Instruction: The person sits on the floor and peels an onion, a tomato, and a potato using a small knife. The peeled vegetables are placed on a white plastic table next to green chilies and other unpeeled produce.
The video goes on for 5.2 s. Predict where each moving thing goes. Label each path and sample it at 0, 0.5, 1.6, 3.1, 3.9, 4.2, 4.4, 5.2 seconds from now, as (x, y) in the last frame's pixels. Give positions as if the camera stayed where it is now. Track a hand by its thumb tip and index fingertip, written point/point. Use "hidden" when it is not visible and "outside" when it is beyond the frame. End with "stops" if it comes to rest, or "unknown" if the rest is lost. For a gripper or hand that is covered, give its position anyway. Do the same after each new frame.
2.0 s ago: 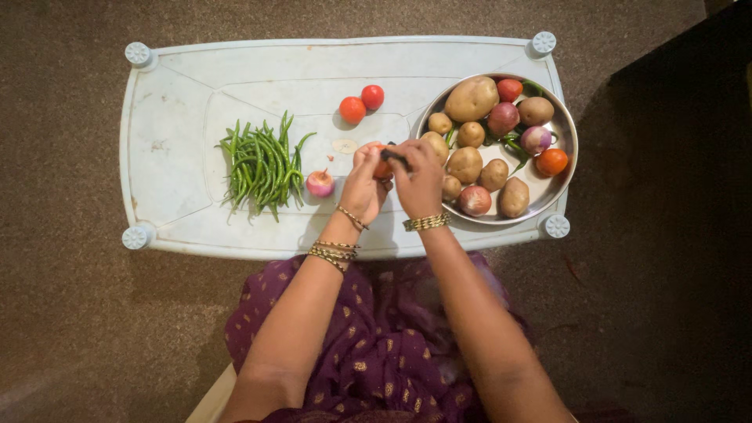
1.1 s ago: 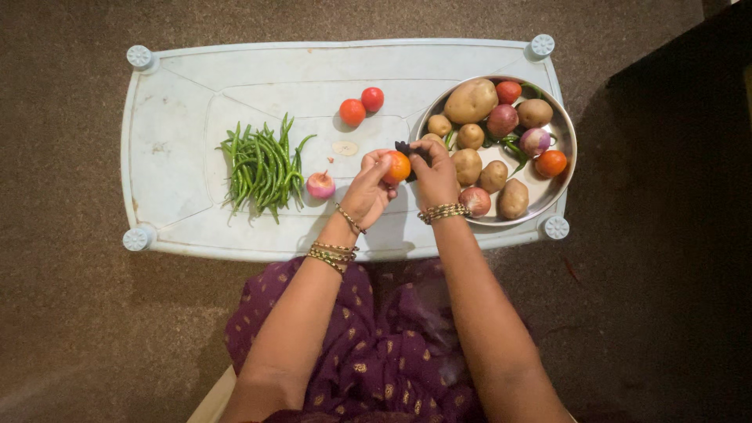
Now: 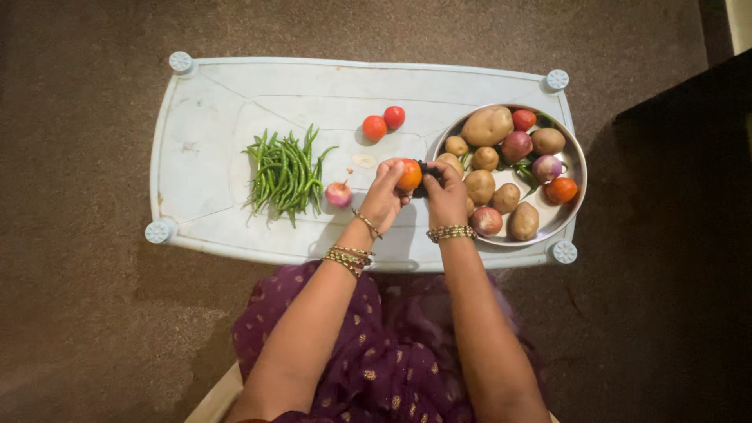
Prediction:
orange-red tomato: (408, 175) (409, 177) (417, 181) (390, 162) (407, 177) (390, 164) (400, 169) (390, 165)
small black cloth: (427, 176) (428, 180) (434, 173) (400, 179) (423, 173) (403, 175) (416, 176) (402, 177)
left hand: (397, 162)/(404, 163) (401, 165)/(409, 163) (414, 174)/(416, 168) (379, 152)/(387, 152) (402, 161)/(404, 162) (377, 152)/(385, 153) (390, 156)/(397, 153) (378, 155)/(386, 153)
right hand: (424, 177)/(425, 165) (430, 176)/(429, 167) (433, 168)/(430, 163) (404, 186)/(404, 175) (422, 173)/(420, 166) (405, 184)/(406, 173) (417, 177)/(416, 169) (408, 186)/(405, 174)

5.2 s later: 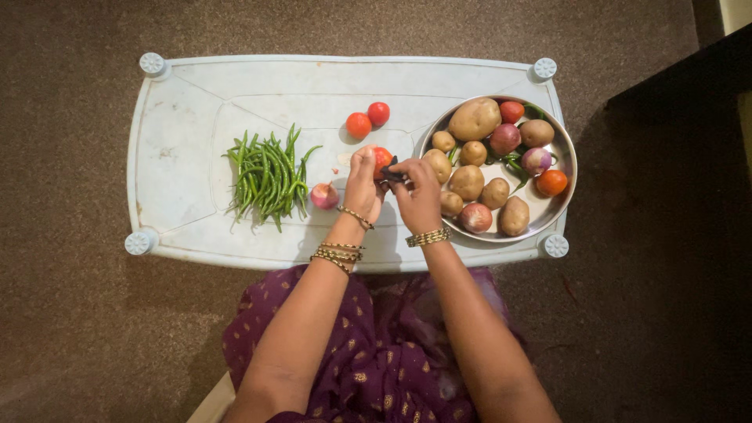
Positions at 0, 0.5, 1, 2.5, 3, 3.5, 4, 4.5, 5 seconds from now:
orange-red tomato: (380, 161) (399, 171) (394, 171) (389, 167) (389, 167) (393, 168) (386, 157) (397, 171) (383, 158)
small black cloth: (391, 173) (415, 168) (413, 167) (408, 171) (407, 175) (410, 170) (391, 173) (417, 164) (388, 172)
left hand: (366, 152)/(375, 148) (388, 158)/(397, 155) (386, 158)/(393, 156) (378, 155)/(380, 155) (379, 154)/(385, 152) (387, 159)/(389, 154) (376, 153)/(384, 149) (398, 164)/(398, 156) (369, 153)/(380, 153)
right hand: (397, 182)/(394, 170) (416, 167)/(412, 160) (411, 169)/(411, 162) (403, 172)/(406, 166) (408, 176)/(407, 168) (411, 169)/(411, 162) (397, 183)/(391, 169) (416, 165)/(415, 163) (391, 183)/(387, 172)

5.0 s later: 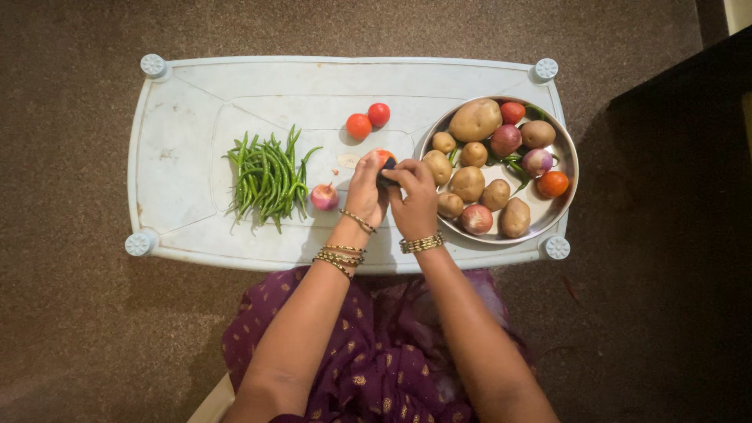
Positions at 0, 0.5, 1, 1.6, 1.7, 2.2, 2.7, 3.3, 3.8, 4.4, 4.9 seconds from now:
orange-red tomato: (383, 159) (394, 170) (380, 158) (397, 180) (400, 177) (382, 160) (395, 171) (381, 159) (389, 165) (391, 171) (385, 160)
small black cloth: (388, 173) (410, 171) (387, 175) (407, 170) (415, 165) (394, 174) (412, 170) (388, 176) (409, 171) (405, 170) (390, 173)
left hand: (369, 154)/(380, 153) (384, 159)/(393, 157) (369, 153)/(376, 149) (391, 161)/(395, 160) (402, 166)/(400, 162) (378, 156)/(379, 152) (388, 159)/(396, 150) (370, 154)/(375, 146) (385, 157)/(388, 148) (388, 163)/(390, 154) (372, 153)/(386, 152)
right hand: (391, 183)/(387, 172) (413, 170)/(412, 161) (396, 182)/(393, 170) (409, 173)/(405, 164) (416, 168)/(412, 161) (396, 181)/(394, 170) (415, 170)/(414, 162) (395, 186)/(391, 172) (411, 171)/(411, 163) (411, 179)/(405, 166) (395, 190)/(385, 176)

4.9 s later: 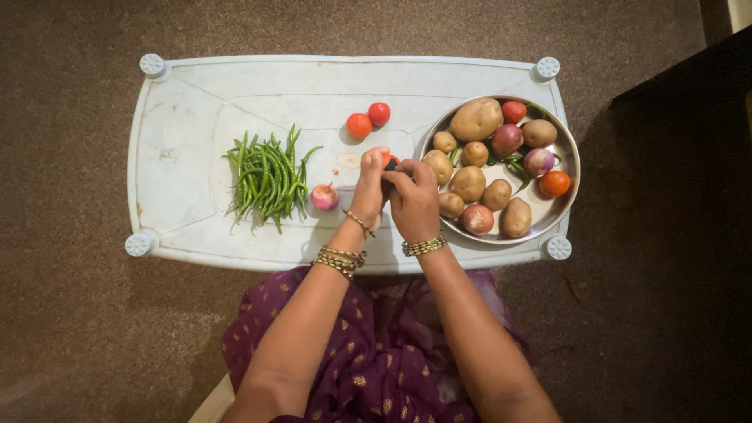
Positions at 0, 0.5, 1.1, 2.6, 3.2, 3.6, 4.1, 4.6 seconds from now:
orange-red tomato: (385, 159) (402, 178) (379, 161) (397, 171) (379, 160) (391, 160) (398, 171) (381, 163)
small black cloth: (390, 172) (417, 164) (393, 173) (415, 170) (389, 172) (399, 166) (417, 168) (387, 174)
left hand: (372, 152)/(386, 151) (410, 173)/(401, 159) (368, 153)/(372, 145) (385, 159)/(394, 154) (362, 150)/(376, 146) (381, 154)/(394, 156) (387, 156)/(393, 156) (365, 153)/(375, 149)
right hand: (396, 189)/(386, 175) (419, 169)/(415, 161) (395, 180)/(398, 171) (415, 166)/(413, 158) (391, 186)/(385, 175) (400, 179)/(397, 169) (415, 166)/(413, 161) (395, 188)/(385, 176)

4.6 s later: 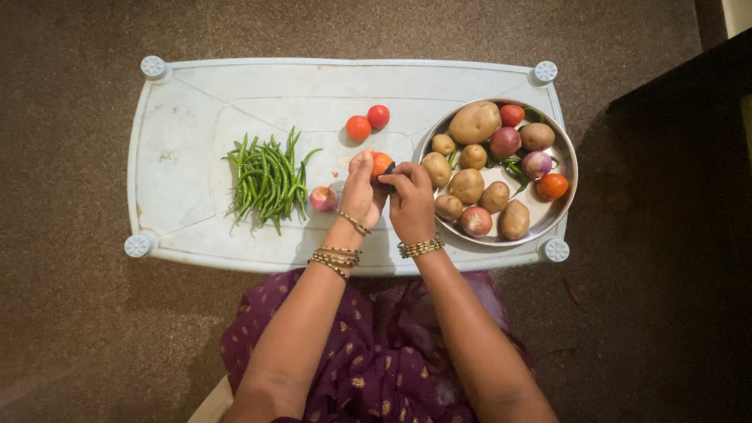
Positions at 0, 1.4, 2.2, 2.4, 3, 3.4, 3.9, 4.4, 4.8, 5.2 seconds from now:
orange-red tomato: (381, 165) (385, 175) (381, 162) (375, 162) (399, 178) (381, 165) (387, 180) (392, 181) (377, 166) (394, 178)
small black cloth: (387, 175) (386, 185) (386, 171) (383, 175) (414, 168) (386, 181) (396, 172) (403, 170) (393, 175) (414, 168)
left hand: (364, 155)/(375, 150) (363, 157)/(395, 160) (368, 155)/(378, 155) (358, 150)/(370, 152) (390, 166)/(392, 161) (361, 153)/(376, 148) (379, 156)/(391, 155) (384, 162)/(390, 159) (361, 155)/(375, 150) (386, 165)/(388, 160)
right hand: (394, 190)/(385, 177) (394, 185)/(385, 173) (392, 185)/(384, 171) (385, 190)/(379, 179) (414, 169)/(416, 157) (393, 193)/(384, 179) (403, 181)/(395, 164) (406, 174)/(401, 161) (394, 185)/(393, 177) (412, 172)/(413, 160)

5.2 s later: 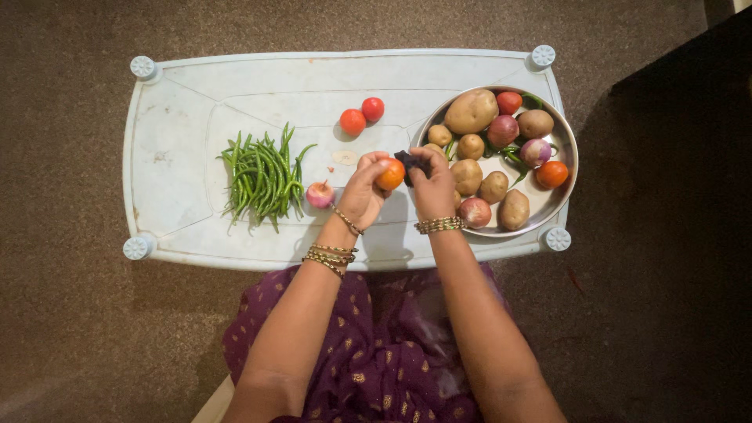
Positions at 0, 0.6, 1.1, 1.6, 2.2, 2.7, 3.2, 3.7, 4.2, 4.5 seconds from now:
orange-red tomato: (390, 174) (374, 160) (393, 180) (383, 168) (372, 161) (384, 170) (376, 160) (384, 161) (391, 180) (375, 161)
small black cloth: (410, 163) (374, 178) (404, 164) (404, 168) (377, 176) (405, 171) (392, 174) (389, 174) (399, 167) (374, 180)
left hand: (382, 161)/(384, 156) (354, 148)/(369, 145) (383, 157)/(393, 157) (372, 153)/(375, 153) (350, 149)/(365, 148) (371, 153)/(378, 154) (361, 149)/(374, 141) (370, 153)/(388, 150) (373, 157)/(396, 157) (340, 145)/(376, 145)
right hand: (409, 168)/(409, 156) (381, 186)/(373, 177) (406, 171)/(400, 156) (401, 169)/(402, 161) (388, 189)/(376, 176) (404, 171)/(402, 160) (395, 181)/(393, 168) (397, 182)/(387, 165) (404, 175)/(397, 162) (382, 190)/(372, 183)

